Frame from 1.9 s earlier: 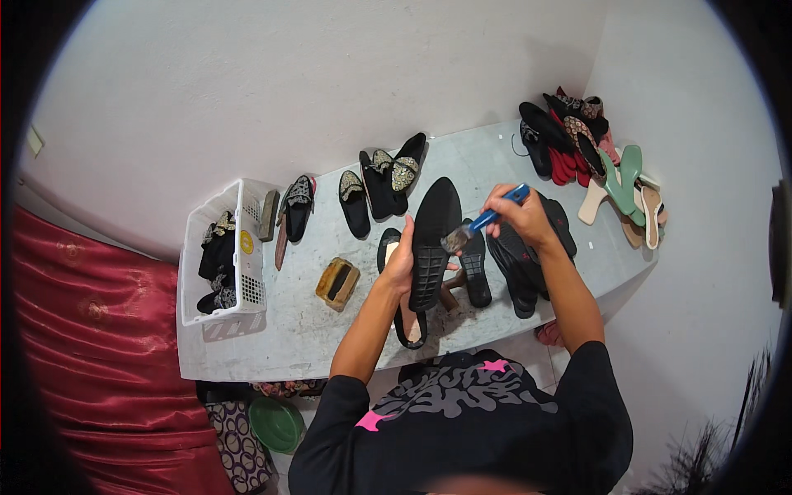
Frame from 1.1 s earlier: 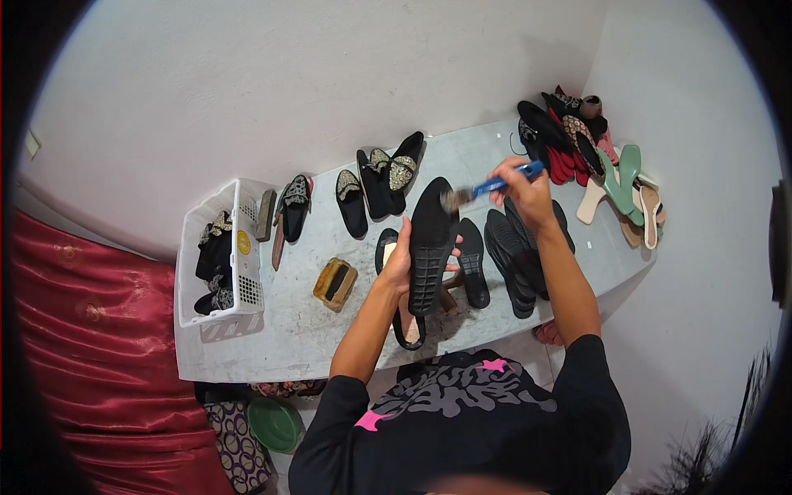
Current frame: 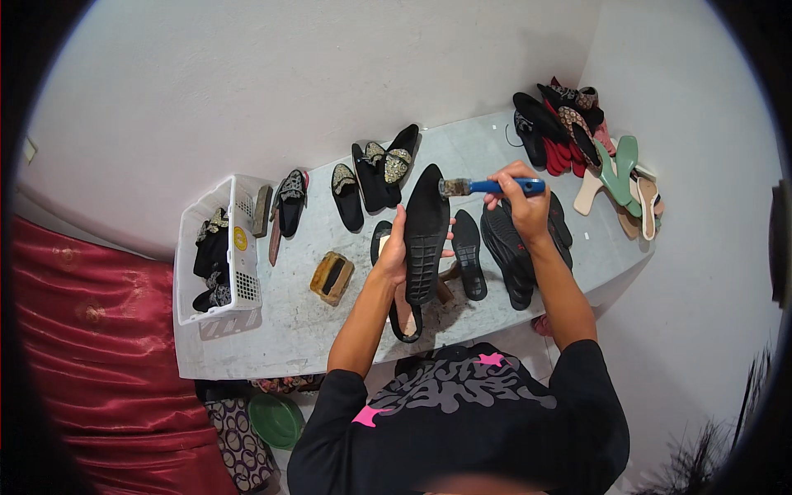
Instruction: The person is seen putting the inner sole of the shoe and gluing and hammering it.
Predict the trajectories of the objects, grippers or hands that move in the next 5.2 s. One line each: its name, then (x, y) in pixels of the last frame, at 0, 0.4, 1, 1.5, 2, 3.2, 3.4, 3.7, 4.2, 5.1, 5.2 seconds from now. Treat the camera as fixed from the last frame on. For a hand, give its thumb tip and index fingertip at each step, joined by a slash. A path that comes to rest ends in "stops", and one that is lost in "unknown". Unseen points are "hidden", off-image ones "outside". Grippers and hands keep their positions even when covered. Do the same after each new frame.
black rubber sole: (424, 234) (422, 233) (412, 231) (415, 232) (416, 231) (406, 222) (404, 218) (412, 221) (414, 210) (399, 212) (389, 211)
blue-handled glue brush: (490, 187) (484, 189) (463, 227) (479, 194) (468, 206) (447, 254) (457, 241) (460, 201) (458, 181) (462, 220) (454, 224)
left hand: (396, 204)/(442, 210) (394, 201)/(438, 207) (380, 196)/(425, 196) (380, 197)/(430, 197) (384, 198)/(434, 198) (370, 189)/(423, 186) (363, 185)/(415, 177) (370, 185)/(424, 178) (384, 203)/(423, 193) (375, 217)/(389, 194) (367, 219)/(379, 196)
right hand: (503, 177)/(497, 183) (495, 179)/(490, 186) (470, 212)/(468, 219) (490, 185)/(482, 192) (481, 194)/(473, 200) (453, 230)/(452, 238) (460, 217)/(457, 228) (478, 186)/(468, 192) (477, 170)/(468, 173) (478, 204)/(471, 208) (469, 209)/(462, 214)

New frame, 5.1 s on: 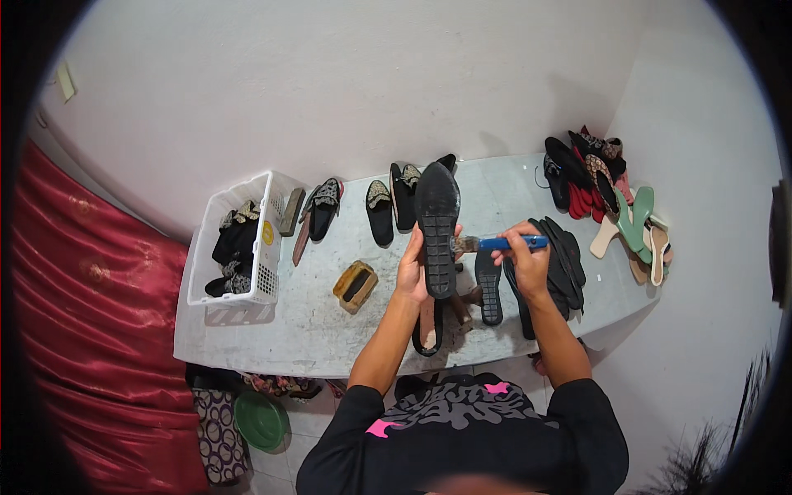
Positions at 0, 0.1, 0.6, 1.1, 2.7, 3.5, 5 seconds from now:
black rubber sole: (438, 230) (429, 228) (396, 229) (359, 230) (332, 231) (346, 232) (346, 234)
blue-handled glue brush: (496, 244) (488, 247) (454, 232) (416, 228) (377, 245) (392, 271) (368, 296)
left hand: (416, 231)/(430, 213) (408, 231)/(422, 212) (374, 233)/(392, 214) (333, 230)/(358, 212) (306, 222)/(338, 217) (320, 221)/(353, 216) (319, 224)/(350, 215)
right hand: (512, 231)/(505, 235) (504, 235)/(496, 238) (471, 224)/(465, 224) (432, 219)/(428, 221) (389, 238)/(386, 244) (406, 263)/(402, 268) (386, 285)/(381, 289)

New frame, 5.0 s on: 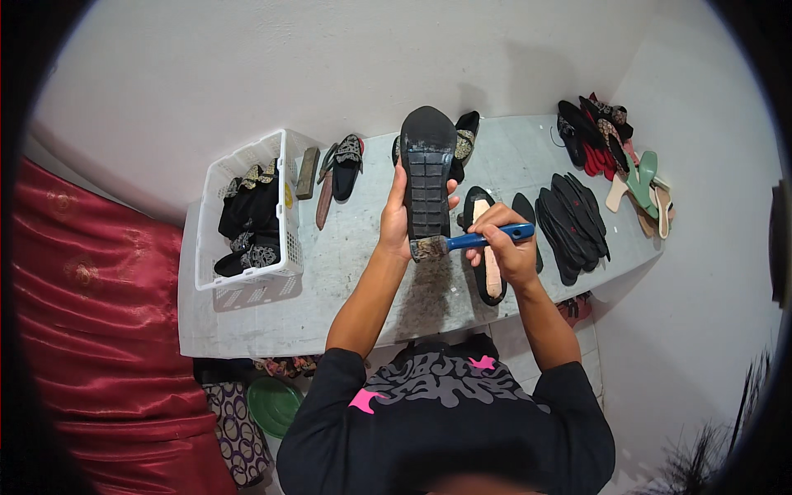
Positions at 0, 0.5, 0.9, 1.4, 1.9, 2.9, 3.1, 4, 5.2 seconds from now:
black rubber sole: (427, 178) (428, 182) (424, 187) (391, 190) (348, 197) (387, 192) (415, 161) (509, 216) (482, 246)
blue-handled glue brush: (471, 240) (489, 238) (481, 242) (468, 221) (426, 210) hidden hidden (406, 224) (406, 224)
left hand: (394, 168)/(429, 158) (396, 174)/(435, 170) (390, 178)/(426, 172) (358, 189)/(395, 179) (320, 198)/(349, 183) (364, 203)/(373, 180) (408, 214)/(403, 188) (486, 253)/(488, 239) (471, 253)/(461, 269)
right hand: (492, 226)/(485, 231) (508, 226)/(502, 231) (498, 229)/(492, 234) (485, 208)/(478, 212) (435, 190)/(431, 199) (417, 197)/(422, 181) (436, 156)/(430, 155) (529, 168)/(523, 159) (481, 197)/(480, 185)

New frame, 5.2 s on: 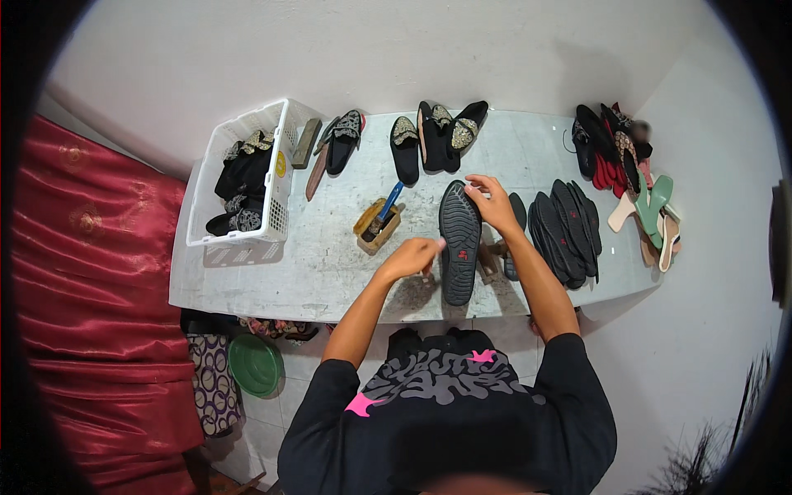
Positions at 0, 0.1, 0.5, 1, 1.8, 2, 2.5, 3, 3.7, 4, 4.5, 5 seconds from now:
wooden-handled hammer: (486, 255) (486, 255) (486, 255) (486, 255) (485, 239) (482, 237) (492, 210) (485, 228) (487, 213) (498, 208) (494, 201) (501, 206)
left hand: (444, 248)/(432, 263) (436, 226)/(431, 243) (458, 203)/(449, 187) (455, 202)/(447, 187) (467, 232)/(451, 211) (469, 237)/(452, 213) (469, 238)/(456, 215) (471, 236)/(463, 216) stops
right hand: (465, 192)/(467, 179) (469, 195)/(471, 182) (466, 204)/(467, 190) (465, 208)/(468, 194) (476, 235)/(482, 231) (474, 245)/(480, 234) (485, 224)/(491, 221) (482, 246)/(490, 235) (483, 232)/(491, 235) (489, 225)/(495, 227) (487, 215)/(490, 218) (487, 220)/(490, 221)

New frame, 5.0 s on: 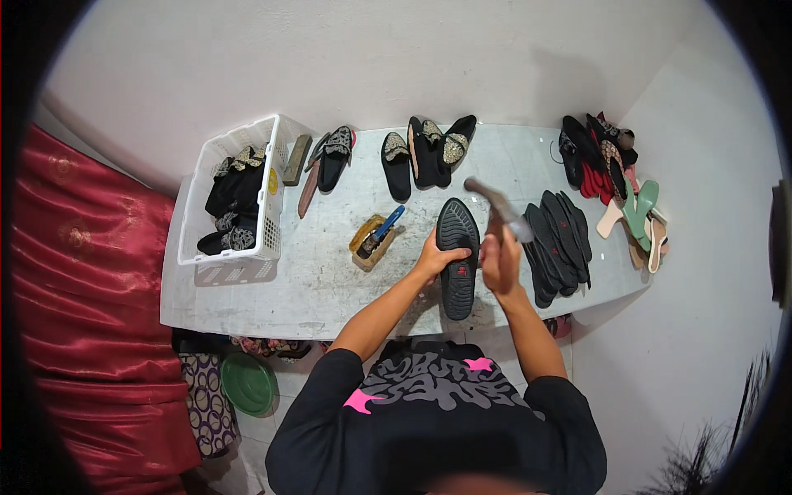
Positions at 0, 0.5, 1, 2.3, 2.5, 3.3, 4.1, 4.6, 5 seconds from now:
wooden-handled hammer: (496, 220) (490, 225) (503, 232) (473, 236) (504, 234) (491, 226) (505, 223) (503, 231) (525, 225)
right hand: (482, 234)/(484, 235) (480, 240)/(480, 243) (490, 246)/(485, 248) (480, 252)/(487, 260) (499, 253)/(489, 255) (494, 244)/(499, 255) (497, 242)/(494, 250) (493, 249)/(492, 252) (518, 244)/(507, 254)

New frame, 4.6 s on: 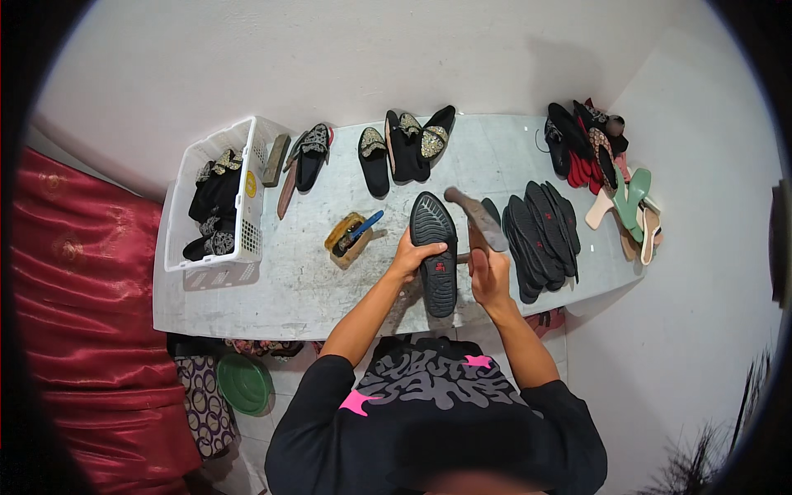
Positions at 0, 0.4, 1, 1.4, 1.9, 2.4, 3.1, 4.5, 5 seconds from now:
black rubber sole: (436, 254) (437, 254) (441, 253) (440, 251) (437, 243) (440, 242) (438, 241) (440, 234) (439, 231)
wooden-handled hammer: (476, 229) (500, 222) (506, 248) (496, 227) (476, 216) (468, 226) (484, 216) (453, 221) (447, 213)
left hand: (444, 247)/(436, 225) (449, 247)/(439, 223) (450, 246)/(438, 222) (449, 243)/(438, 220) (449, 232)/(428, 214) (455, 248)/(435, 226) (455, 248)/(447, 227) (451, 234)/(452, 223) (451, 233)/(451, 221)
right hand: (469, 247)/(471, 249) (497, 241)/(487, 252) (494, 262)/(486, 258) (494, 244)/(488, 261) (481, 236)/(480, 254) (470, 246)/(471, 256) (479, 241)/(481, 248) (460, 237)/(463, 247) (454, 229)/(459, 238)

